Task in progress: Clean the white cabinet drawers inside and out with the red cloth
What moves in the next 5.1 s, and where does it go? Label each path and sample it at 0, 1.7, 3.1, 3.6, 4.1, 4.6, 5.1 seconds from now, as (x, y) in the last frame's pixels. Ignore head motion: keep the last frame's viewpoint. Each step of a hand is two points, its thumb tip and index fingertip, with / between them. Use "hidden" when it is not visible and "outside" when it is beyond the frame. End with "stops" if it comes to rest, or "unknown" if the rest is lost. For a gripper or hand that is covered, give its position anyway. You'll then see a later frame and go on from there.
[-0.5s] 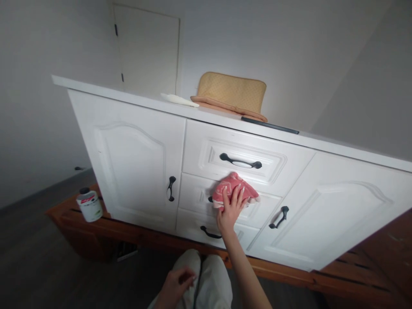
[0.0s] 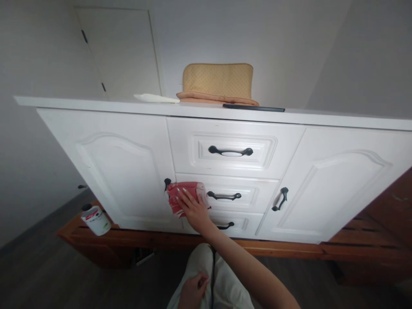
red patterned cloth: (185, 197) hidden (246, 292) (195, 219) (201, 220) (208, 221) (218, 239)
white drawer with black handle: (221, 224) (219, 224) (209, 284) stops
left hand: (207, 279)/(208, 285) (226, 233)/(225, 228) outside outside (198, 293)/outside (199, 304)/outside (200, 300)/outside

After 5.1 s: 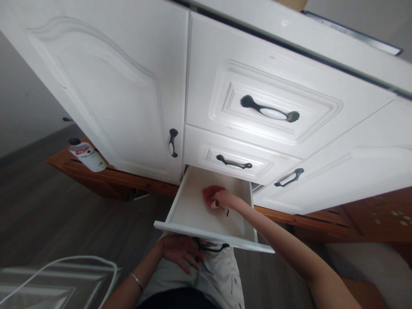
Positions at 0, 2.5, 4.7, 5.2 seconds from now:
red patterned cloth: (214, 198) (186, 216) hidden (274, 225)
left hand: (194, 238)/(205, 248) (194, 238)/(204, 248) (193, 241)/(205, 247) (203, 245)/(206, 248)
right hand: (219, 206)/(213, 205) (185, 214)/(185, 213) unknown

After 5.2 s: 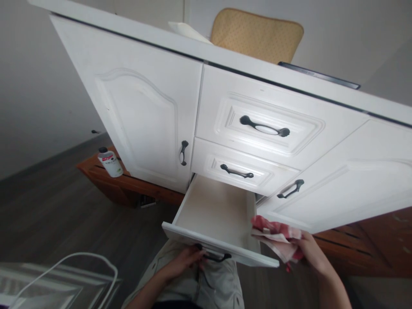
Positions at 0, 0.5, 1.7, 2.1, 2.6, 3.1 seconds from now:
red patterned cloth: (277, 238) (264, 273) (237, 194) (190, 191) (244, 208) (253, 205)
white drawer with black handle: (217, 246) (220, 227) (223, 195) stops
left hand: (205, 251)/(208, 257) (213, 223)/(211, 235) (201, 228)/(198, 214) (198, 229)/(198, 216) (201, 227)/(200, 213) (201, 226)/(200, 212)
right hand: (287, 240)/(281, 238) (266, 274)/(263, 262) (223, 192)/(225, 188) (191, 199)/(187, 195) (242, 215)/(238, 211) (247, 213)/(249, 211)

